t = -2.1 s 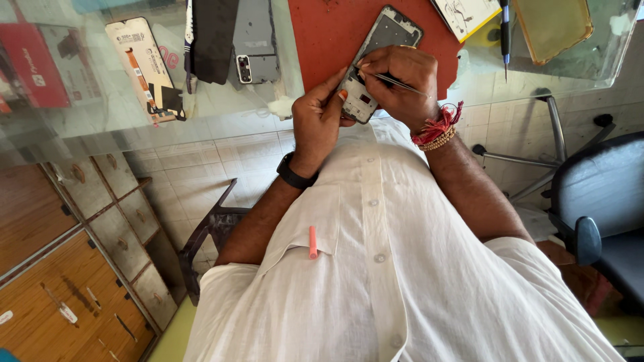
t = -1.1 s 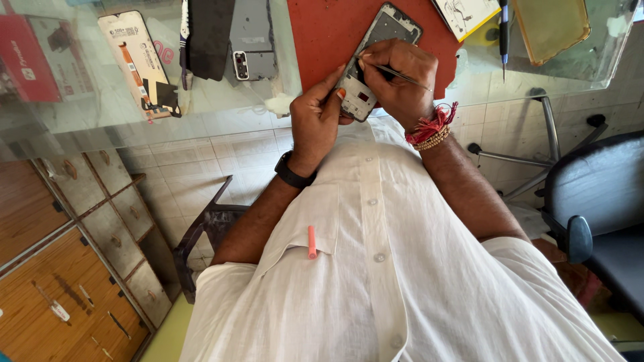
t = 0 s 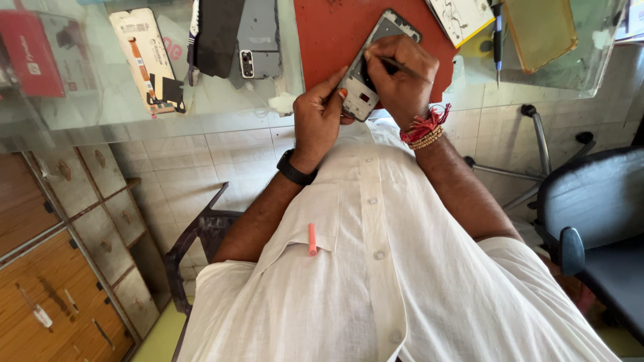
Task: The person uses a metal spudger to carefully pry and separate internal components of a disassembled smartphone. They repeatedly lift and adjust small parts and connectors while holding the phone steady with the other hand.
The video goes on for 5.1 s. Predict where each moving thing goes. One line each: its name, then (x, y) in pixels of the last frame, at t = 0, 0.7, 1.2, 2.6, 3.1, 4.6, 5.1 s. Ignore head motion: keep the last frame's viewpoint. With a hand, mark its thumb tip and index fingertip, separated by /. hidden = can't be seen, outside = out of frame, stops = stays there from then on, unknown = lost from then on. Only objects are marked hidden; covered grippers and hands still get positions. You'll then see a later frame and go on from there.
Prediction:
disassembled grey smartphone frame: (378, 64) (378, 65) (377, 66) (377, 64) (377, 65) (367, 67) (362, 68)
thin metal spudger tool: (399, 66) (429, 70) (396, 86) (401, 73) (401, 63) (400, 78) (387, 67)
left hand: (344, 90)/(348, 68) (341, 85)/(348, 70) (341, 85)/(349, 73) (341, 87)/(347, 71) (343, 88)/(348, 70) (337, 80)/(343, 64) (332, 75)/(346, 61)
right hand: (373, 48)/(378, 49) (399, 51)/(405, 46) (368, 75)/(370, 72) (375, 63)/(372, 60) (378, 48)/(378, 44) (370, 68)/(375, 61) (362, 64)/(365, 59)

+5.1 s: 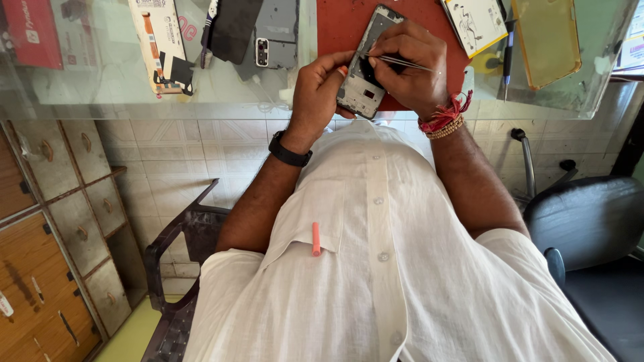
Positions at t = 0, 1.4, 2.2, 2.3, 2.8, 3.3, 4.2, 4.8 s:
thin metal spudger tool: (399, 62) (399, 47) (399, 54) (398, 54) (411, 47) (402, 52) (401, 56) (405, 52)
right hand: (375, 58)/(379, 53) (376, 41)/(378, 35) (375, 50)/(379, 45) (374, 50)/(378, 45) (377, 45)/(380, 41) (377, 49)/(379, 44) (377, 53)/(379, 48) (375, 48)/(378, 44)

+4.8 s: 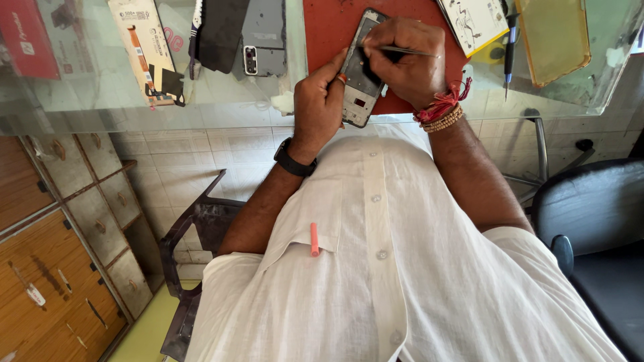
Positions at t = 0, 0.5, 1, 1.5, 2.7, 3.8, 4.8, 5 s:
thin metal spudger tool: (401, 50) (397, 52) (397, 51) (404, 51) (403, 56) (399, 51) (404, 41) (393, 64)

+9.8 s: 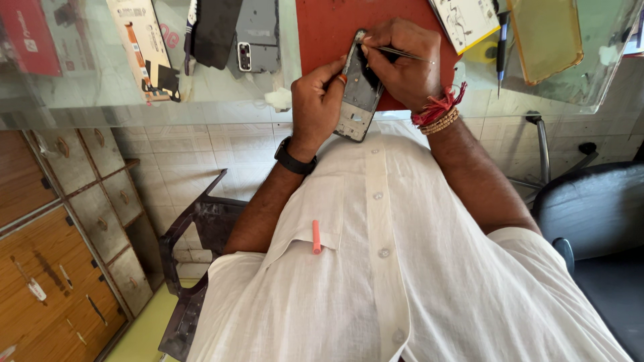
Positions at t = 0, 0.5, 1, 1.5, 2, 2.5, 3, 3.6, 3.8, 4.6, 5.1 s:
thin metal spudger tool: (396, 52) (398, 57) (397, 57) (399, 50) (393, 47) (418, 38) (385, 62) (411, 48) (401, 47) (391, 59) (393, 59)
left hand: (340, 76)/(345, 57) (341, 73)/(347, 55) (342, 74)/(347, 56) (341, 75)/(347, 56) (340, 76)/(346, 56) (348, 77)/(353, 67) (343, 80)/(352, 64) (338, 72)/(340, 54) stops
right hand: (364, 48)/(369, 46) (364, 54)/(369, 50) (365, 55)/(369, 52) (368, 45)/(373, 42) (365, 41)/(370, 38) (383, 33)/(386, 27) (367, 53)/(363, 44) (388, 44)/(380, 15) (377, 39)/(376, 21) (369, 48)/(369, 44) (369, 49)/(369, 45)

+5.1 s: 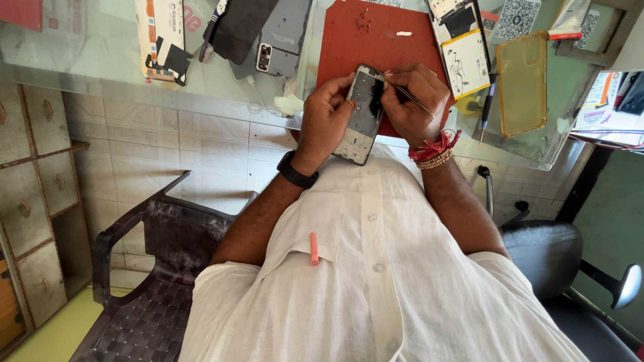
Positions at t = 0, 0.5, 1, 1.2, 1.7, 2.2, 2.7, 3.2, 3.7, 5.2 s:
thin metal spudger tool: (409, 96) (408, 94) (397, 84) (397, 84) (399, 87) (400, 87) (400, 89) (400, 88) (398, 89) (392, 93)
right hand: (389, 82)/(391, 79) (388, 81)/(390, 78) (380, 74)/(384, 71) (381, 75)/(386, 74) (383, 76)/(386, 74) (378, 76)/(382, 73) (381, 76)/(384, 73) (381, 75)/(384, 74) (377, 77)/(379, 75) (371, 84)/(376, 82)

